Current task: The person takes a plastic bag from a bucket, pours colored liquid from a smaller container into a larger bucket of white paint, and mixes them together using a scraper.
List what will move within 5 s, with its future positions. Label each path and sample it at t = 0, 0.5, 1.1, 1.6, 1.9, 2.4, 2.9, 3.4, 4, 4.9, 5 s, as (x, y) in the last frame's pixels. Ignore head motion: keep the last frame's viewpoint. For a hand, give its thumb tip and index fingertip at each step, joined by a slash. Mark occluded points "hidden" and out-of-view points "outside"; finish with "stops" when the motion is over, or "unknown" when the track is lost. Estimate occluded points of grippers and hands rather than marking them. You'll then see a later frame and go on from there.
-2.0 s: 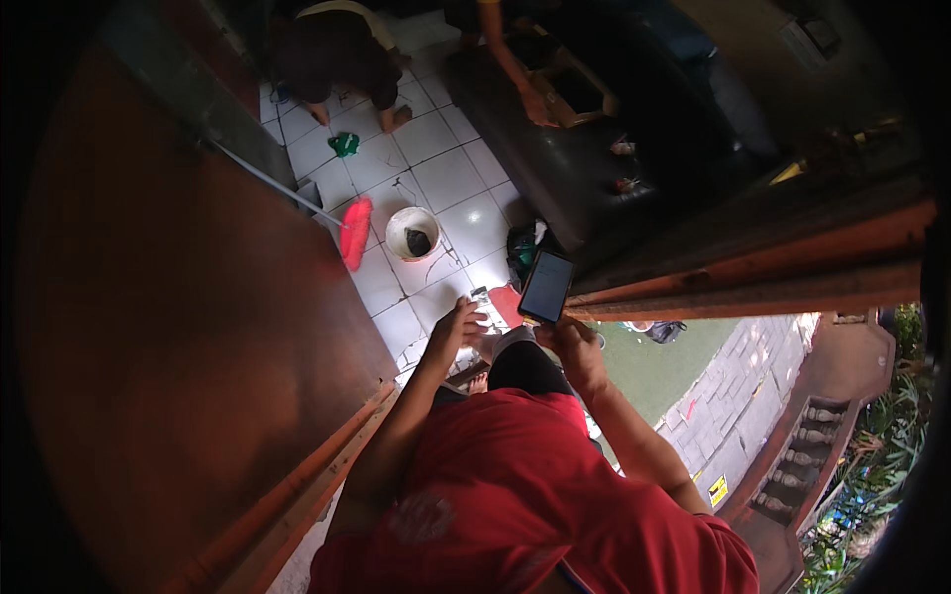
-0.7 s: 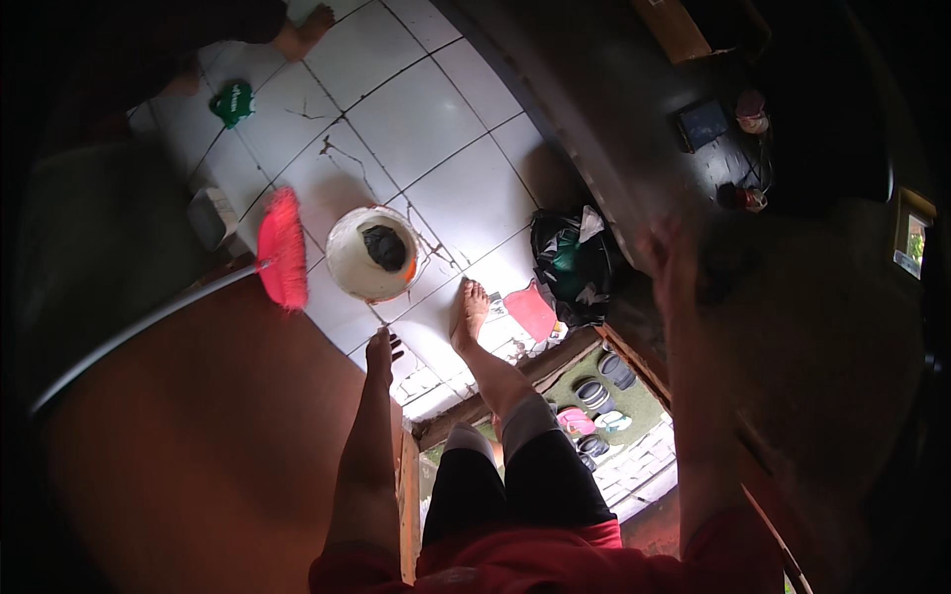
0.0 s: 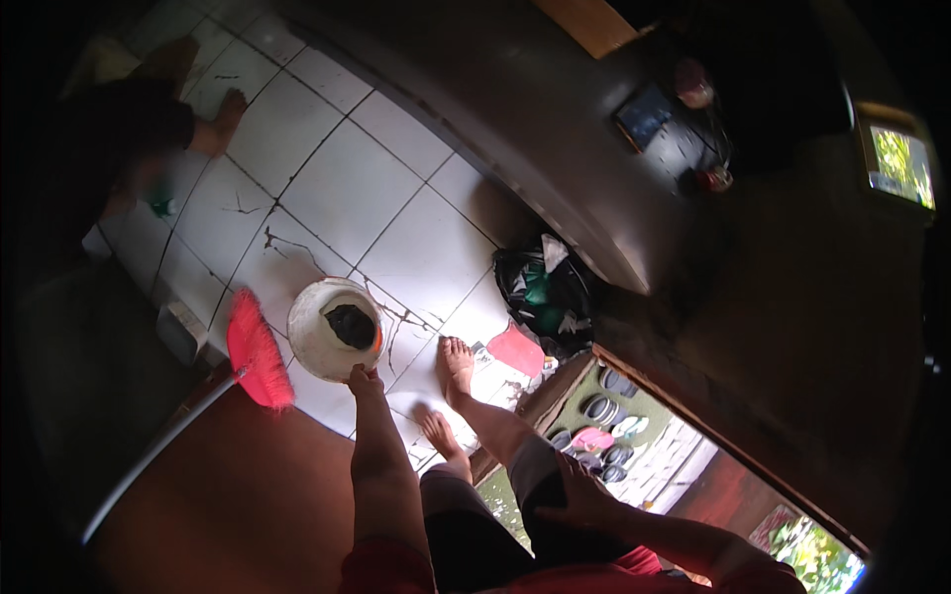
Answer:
large white bucket with orange patch: (336, 330) (385, 383) (492, 449) (494, 462) (576, 502) (643, 526) (647, 525) (683, 493) (688, 416) (656, 357) (658, 357)
small crumpled black plastic bag: (351, 325) (382, 381) (475, 443) (481, 469) (565, 508) (632, 527) (637, 526) (681, 491) (687, 421) (659, 367) (660, 366)
left hand: (360, 360)/(350, 358) (351, 415)/(336, 397) (433, 458)/(421, 440) (452, 502)/(442, 477) (546, 542)/(540, 524) (612, 544)/(607, 537) (614, 543)/(606, 524) (661, 508)/(643, 505) (670, 470)/(662, 474) (673, 353)/(665, 350) (669, 353)/(661, 350)
right hand: (539, 513)/(563, 449) (521, 550)/(541, 511) (567, 576)/(582, 554) (578, 570)/(584, 552) (584, 578)/(586, 558) (588, 590)/(583, 576) (663, 556)/(651, 550) (677, 512)/(676, 508) (691, 438)/(689, 437) (675, 364)/(682, 355) (672, 365)/(680, 355)

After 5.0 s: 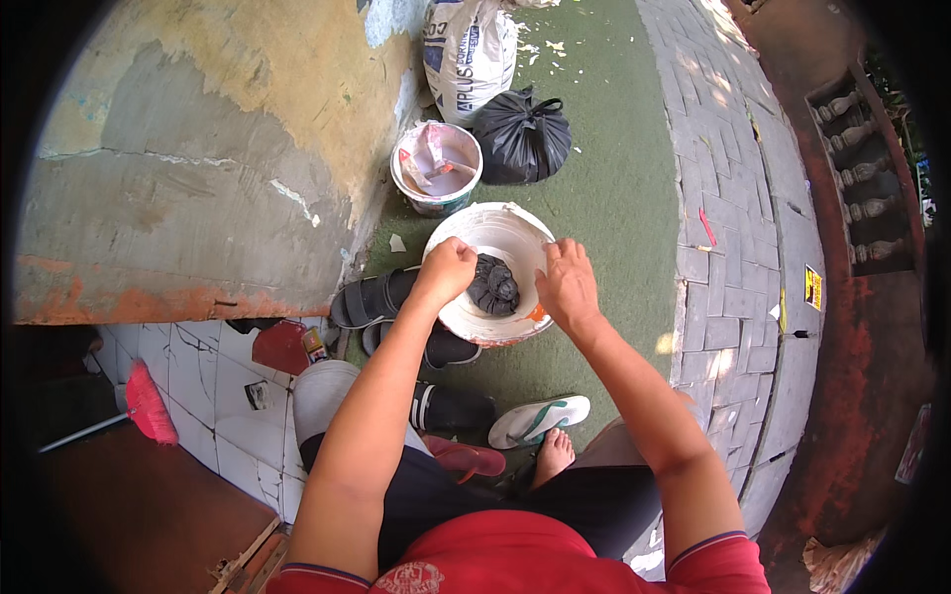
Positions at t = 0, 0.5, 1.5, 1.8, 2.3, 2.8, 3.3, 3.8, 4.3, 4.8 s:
small crumpled black plastic bag: (493, 285) (494, 282) (532, 252) (529, 257) (518, 260) (520, 257) (521, 261) (517, 251) (518, 257) (520, 262)
left hand: (484, 249)/(478, 255) (489, 246)/(476, 252) (527, 258)/(526, 238) (525, 262)/(521, 241) (509, 270)/(504, 252) (515, 267)/(508, 251) (513, 278)/(504, 265) (513, 265)/(499, 255) (527, 277)/(511, 265) (517, 257)/(498, 249)
right hand: (544, 273)/(555, 250) (501, 289)/(522, 266) (540, 266)/(545, 240) (537, 272)/(537, 250) (517, 276)/(525, 255) (524, 273)/(529, 253) (517, 274)/(529, 261) (521, 272)/(526, 258) (527, 270)/(533, 261) (524, 262)/(529, 254)

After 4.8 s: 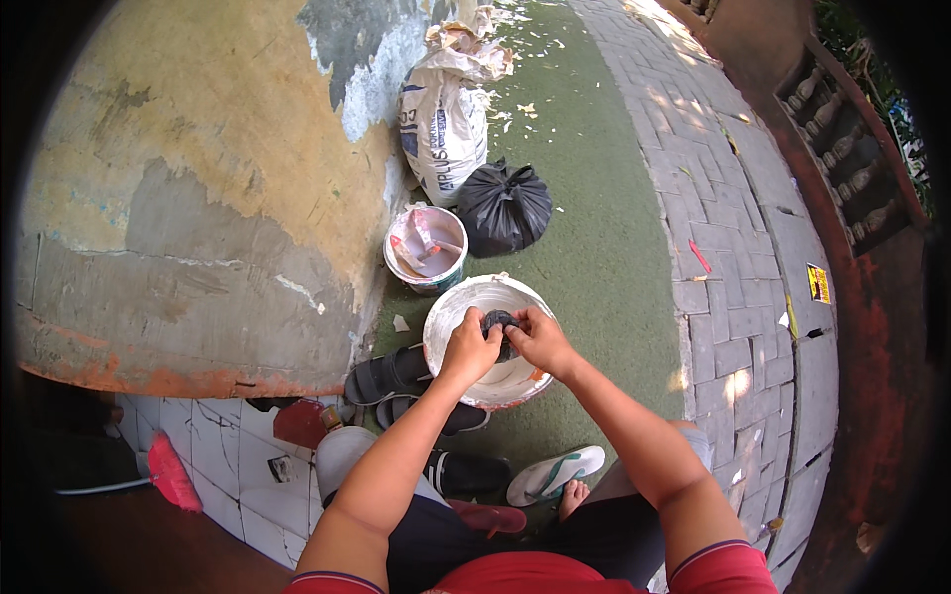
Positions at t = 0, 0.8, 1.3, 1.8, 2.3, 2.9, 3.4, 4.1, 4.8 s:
small crumpled black plastic bag: (499, 331) (493, 335) (499, 328) (504, 326) (495, 326) (527, 295) (542, 291) (532, 301) (505, 314)
left hand: (497, 326)/(479, 322) (494, 327)/(480, 319) (498, 329)/(482, 321) (506, 329)/(495, 311) (493, 325)/(493, 312) (510, 300)/(491, 272) (532, 318)/(518, 278) (505, 291)/(504, 280) (484, 278)/(496, 285)
right hand: (506, 330)/(510, 321) (506, 330)/(513, 322) (510, 329)/(515, 321) (517, 317)/(520, 310) (520, 305)/(517, 304) (564, 270)/(557, 264) (570, 268)/(562, 257) (579, 290)/(565, 278) (530, 308)/(528, 294)

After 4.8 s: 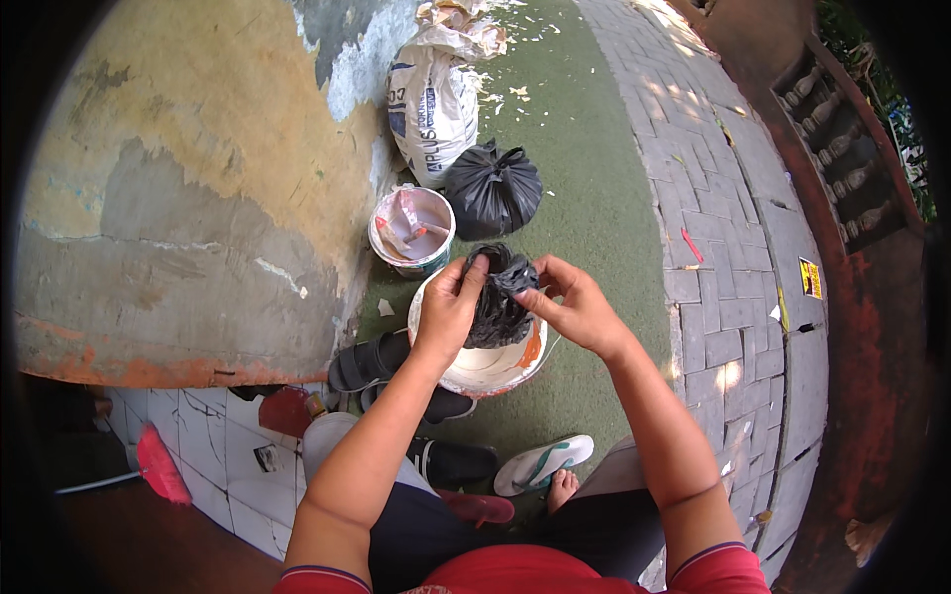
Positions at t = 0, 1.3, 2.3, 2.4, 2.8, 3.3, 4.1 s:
small crumpled black plastic bag: (498, 297) (480, 330) (534, 272) (543, 273) (551, 333) (525, 358) (529, 347)
left hand: (477, 259)/(489, 266) (456, 300)/(455, 295) (433, 267)/(479, 255) (472, 273)/(516, 266) (542, 348)/(570, 336) (526, 362)/(560, 357) (521, 351)/(552, 347)
right hand: (525, 291)/(523, 277) (510, 337)/(515, 322) (592, 275)/(588, 280) (605, 285)/(604, 289) (567, 312)/(550, 300) (487, 284)/(482, 296) (498, 294)/(505, 296)

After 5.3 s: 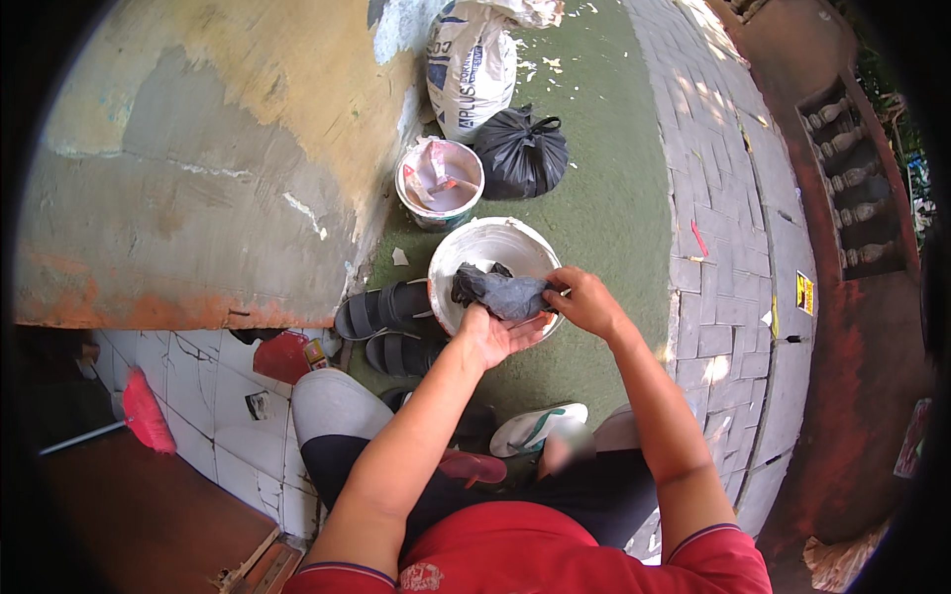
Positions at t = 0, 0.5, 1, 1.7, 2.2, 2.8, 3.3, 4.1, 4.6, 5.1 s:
small crumpled black plastic bag: (502, 294) (506, 281) (503, 263) (500, 276) (505, 258) (506, 266) (504, 260) (510, 237) (508, 252) (509, 240)
left hand: (499, 287)/(527, 297) (481, 271)/(474, 255) (471, 260)/(468, 253) (459, 282)/(463, 274) (445, 249)/(440, 237) (451, 246)/(445, 238) (467, 257)/(457, 247) (492, 285)/(473, 275) (478, 275)/(477, 254) (464, 263)/(460, 254)
right hand: (548, 296)/(545, 283) (549, 273)/(549, 259) (556, 260)/(559, 240) (553, 249)/(550, 245) (588, 250)/(582, 244) (578, 266)/(583, 253) (521, 283)/(530, 284) (538, 288)/(543, 281) (533, 300)/(536, 264) (535, 280)/(539, 259)

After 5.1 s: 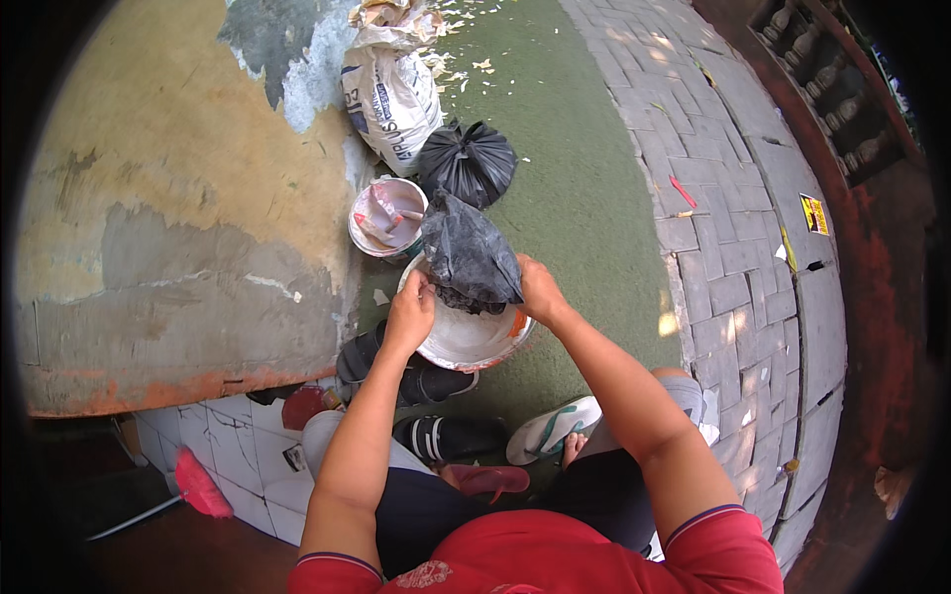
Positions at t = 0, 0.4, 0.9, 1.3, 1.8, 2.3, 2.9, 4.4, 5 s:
small crumpled black plastic bag: (470, 255) (470, 254) (466, 254) (467, 258) (471, 259) (463, 303) (474, 332) (481, 318) (482, 310)
left hand: (431, 289)/(426, 281) (418, 272)/(414, 267) (420, 275)/(418, 270) (419, 274)/(417, 270) (416, 272)/(418, 269) (434, 291)/(444, 288) (439, 301)/(442, 296) (444, 318)/(452, 285) (432, 305)/(434, 289)
right hand: (506, 286)/(506, 265) (526, 266)/(526, 255) (515, 270)/(518, 259) (522, 275)/(520, 264) (523, 279)/(521, 266) (508, 304)/(505, 294) (492, 295)/(503, 292) (493, 287)/(489, 292) (512, 274)/(516, 278)

